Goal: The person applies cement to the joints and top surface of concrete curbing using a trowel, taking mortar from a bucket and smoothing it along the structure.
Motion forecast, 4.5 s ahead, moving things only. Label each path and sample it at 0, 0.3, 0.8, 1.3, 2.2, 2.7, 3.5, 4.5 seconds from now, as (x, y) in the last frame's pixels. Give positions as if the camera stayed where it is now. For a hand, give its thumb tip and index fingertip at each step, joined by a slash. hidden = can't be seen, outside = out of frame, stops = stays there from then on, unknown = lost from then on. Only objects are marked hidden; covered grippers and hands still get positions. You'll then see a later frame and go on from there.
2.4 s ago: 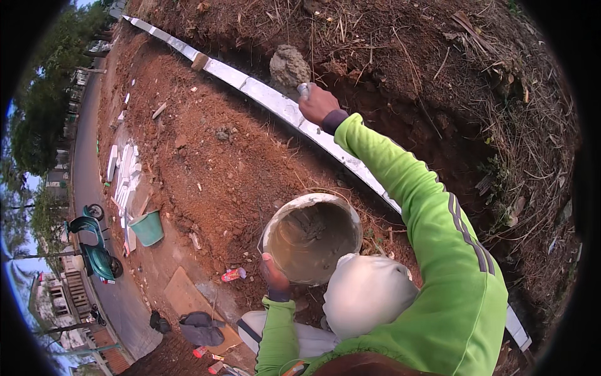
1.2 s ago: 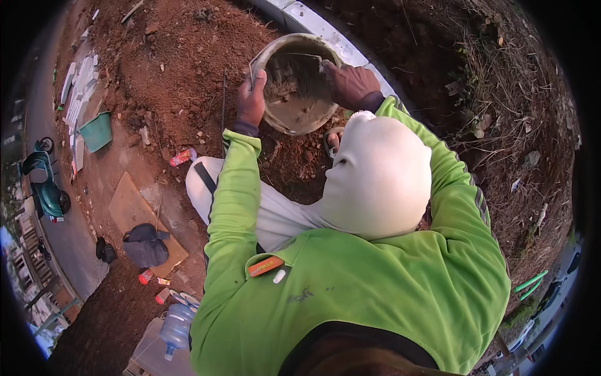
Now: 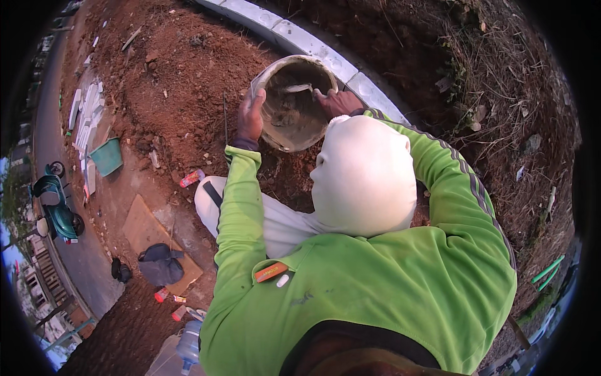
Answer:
steel trowel with pale handle: (302, 88) (302, 84) (310, 104) (309, 83) (301, 117) (307, 88) outside (311, 93)
white mortar bucket with wire handle: (295, 102) (298, 104) (297, 105) (301, 101) (297, 105) (280, 110) (279, 114) (301, 99)
left hand: (259, 93)/(265, 86) (263, 92)/(267, 84) (266, 92)/(268, 84) (273, 87)/(273, 79) (266, 94)/(267, 82) (234, 114)/(240, 110) (234, 122)/(245, 128) (270, 90)/(272, 82)
right hand: (328, 106)/(322, 93) (326, 107)/(317, 91) (337, 115)/(326, 101) (328, 103)/(326, 90) (321, 127)/(317, 123) (335, 98)/(325, 106) (283, 4)/outside (335, 111)/(329, 99)

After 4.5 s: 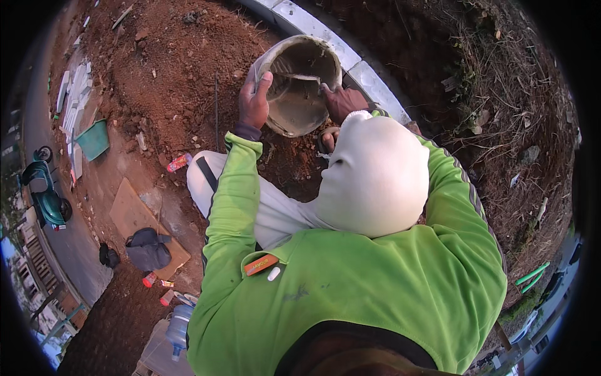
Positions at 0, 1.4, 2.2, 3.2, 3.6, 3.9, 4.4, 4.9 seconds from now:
steel trowel with pale handle: (308, 79) (324, 91) (293, 111) outside outside outside (237, 10) (182, 19)
white mortar bucket with wire handle: (298, 86) (298, 87) (295, 82) (275, 87) (241, 98) (138, 219) (252, 324) (252, 326)
left hand: (265, 75)/(267, 66) (270, 72)/(269, 62) (249, 81)/(252, 75) (236, 99)/(239, 101) (223, 107)/(222, 101) (162, 214)/(164, 201) (262, 303)/(264, 297) (283, 320)/(286, 313)
right hand: (333, 99)/(326, 86) (337, 102)/(339, 98) (307, 123)/(306, 122) outside (324, 14)/(333, 8) (282, 1)/outside (263, 21)/(265, 16) (209, 26)/(212, 19)

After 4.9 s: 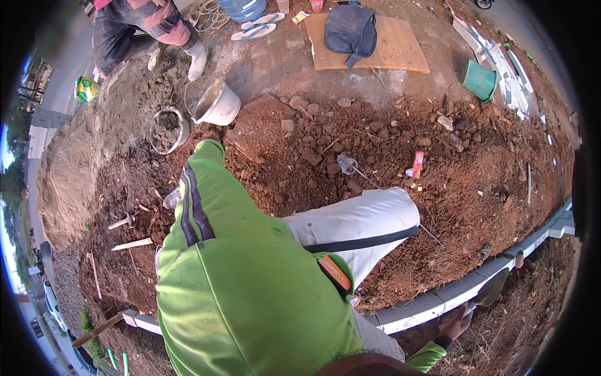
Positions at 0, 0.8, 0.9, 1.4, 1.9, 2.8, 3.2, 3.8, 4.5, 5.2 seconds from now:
steel trowel with pale handle: (486, 293) (540, 322) (539, 334) (533, 346) (516, 366) outside outside outside outside (500, 354)
white mortar bucket with wire handle: (168, 131) (168, 131) (168, 131) (168, 131) (179, 107) (438, 177) (487, 256) (485, 252) stops
left hand: (195, 129)/(199, 134) (172, 156)/(171, 167) (171, 156)/(169, 169) (172, 149)/(161, 166) (166, 91)/(152, 105) (475, 137)/(462, 135) (511, 244)/(505, 236) (462, 194)/(461, 188) (479, 89)/(469, 93) (495, 101)/(488, 107)
right hand: (469, 304)/(470, 302) (515, 305)/(537, 299) (516, 311)/(538, 304) (523, 323)/(539, 322) (523, 344)/(528, 341) outside outside outside outside (497, 352)/(486, 362)

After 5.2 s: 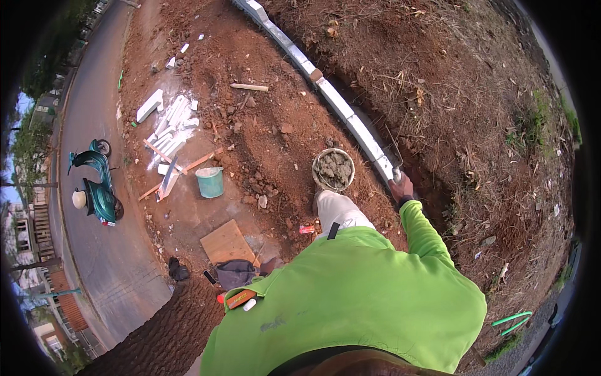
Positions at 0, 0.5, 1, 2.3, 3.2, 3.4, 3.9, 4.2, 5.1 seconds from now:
steel trowel with pale handle: (394, 158) (361, 156) (367, 185) (338, 161) (290, 82) (287, 76) (297, 61) (299, 79) (303, 94)
white mortar bucket with wire handle: (333, 170) (333, 170) (333, 170) (328, 153) (290, 90) (290, 90) (292, 105) (297, 100) (301, 96)
left hand: (274, 256)/(277, 255) (214, 204)/(216, 203) (212, 129)/(214, 132) (202, 149)/(204, 151) (255, 108)/(256, 109) (266, 105)/(264, 106) (271, 92)/(272, 97) (275, 88)/(276, 95) (280, 84)/(282, 86)
right hand: (391, 180)/(400, 173) (354, 176)/(358, 181) (344, 188)/(345, 196) (334, 148)/(333, 153) (274, 89)/(275, 93) (277, 85)/(279, 90) (302, 69)/(307, 67) (307, 82)/(311, 80) (304, 96)/(309, 99)

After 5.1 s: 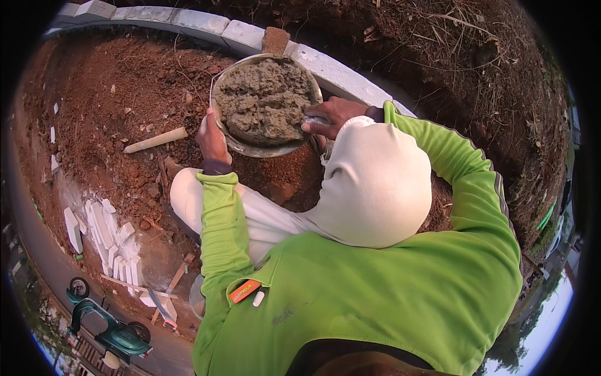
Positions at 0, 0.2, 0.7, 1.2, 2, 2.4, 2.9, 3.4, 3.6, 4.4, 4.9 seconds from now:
steel trowel with pale handle: (293, 115) (301, 88) (347, 42) (310, 111) (321, 38) (327, 34) (299, 116) (297, 91) (324, 22) (311, 99) (310, 120)
white mortar bucket with wire handle: (266, 104) (261, 108) (262, 109) (272, 104) (261, 109) (264, 108) (273, 103) (262, 112) (259, 116) (273, 106) (275, 104)
left hand: (209, 111)/(214, 107) (204, 114)/(213, 108) (212, 112)/(219, 103) (221, 100)/(225, 92) (206, 114)/(218, 104) (215, 113)/(221, 104) (222, 104)/(224, 97) (208, 118)/(222, 108) (206, 124)/(216, 114) (223, 106)/(225, 98) (217, 107)/(226, 98)
right hand: (306, 127)/(311, 120) (322, 102)/(321, 93) (374, 70)/(376, 57) (321, 118)/(322, 107) (345, 64)/(347, 58) (350, 62)/(351, 50) (310, 122)/(310, 113) (327, 99)/(324, 96) (344, 51)/(346, 46) (339, 113)/(334, 101) (317, 129)/(315, 128)

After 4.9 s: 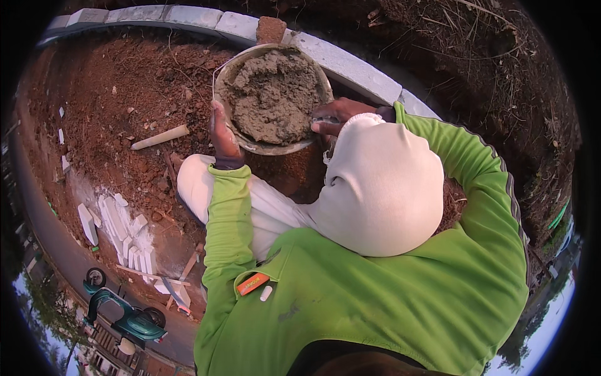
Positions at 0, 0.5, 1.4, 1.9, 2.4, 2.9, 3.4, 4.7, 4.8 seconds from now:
steel trowel with pale handle: (306, 118) (349, 19) (295, 67) (308, 121) (357, 36) (321, 65) (309, 120) (291, 107) (306, 62)
white mortar bucket with wire handle: (272, 99) (259, 107) (274, 99) (277, 98) (262, 104) (278, 101) (279, 98) (277, 104) (281, 102)
left hand: (211, 108)/(221, 96) (214, 117)/(223, 109) (225, 99)/(230, 90) (224, 96)/(230, 88) (214, 113)/(218, 103) (233, 103)/(233, 92) (230, 96)/(237, 90) (235, 103)/(238, 93) (239, 103)/(242, 94)
right hand: (313, 128)/(313, 125) (363, 49)/(368, 33) (342, 89)/(336, 74) (315, 124)/(316, 116) (379, 68)/(383, 53) (357, 91)/(356, 75) (315, 127)/(315, 118) (337, 99)/(322, 89) (344, 85)/(334, 72)

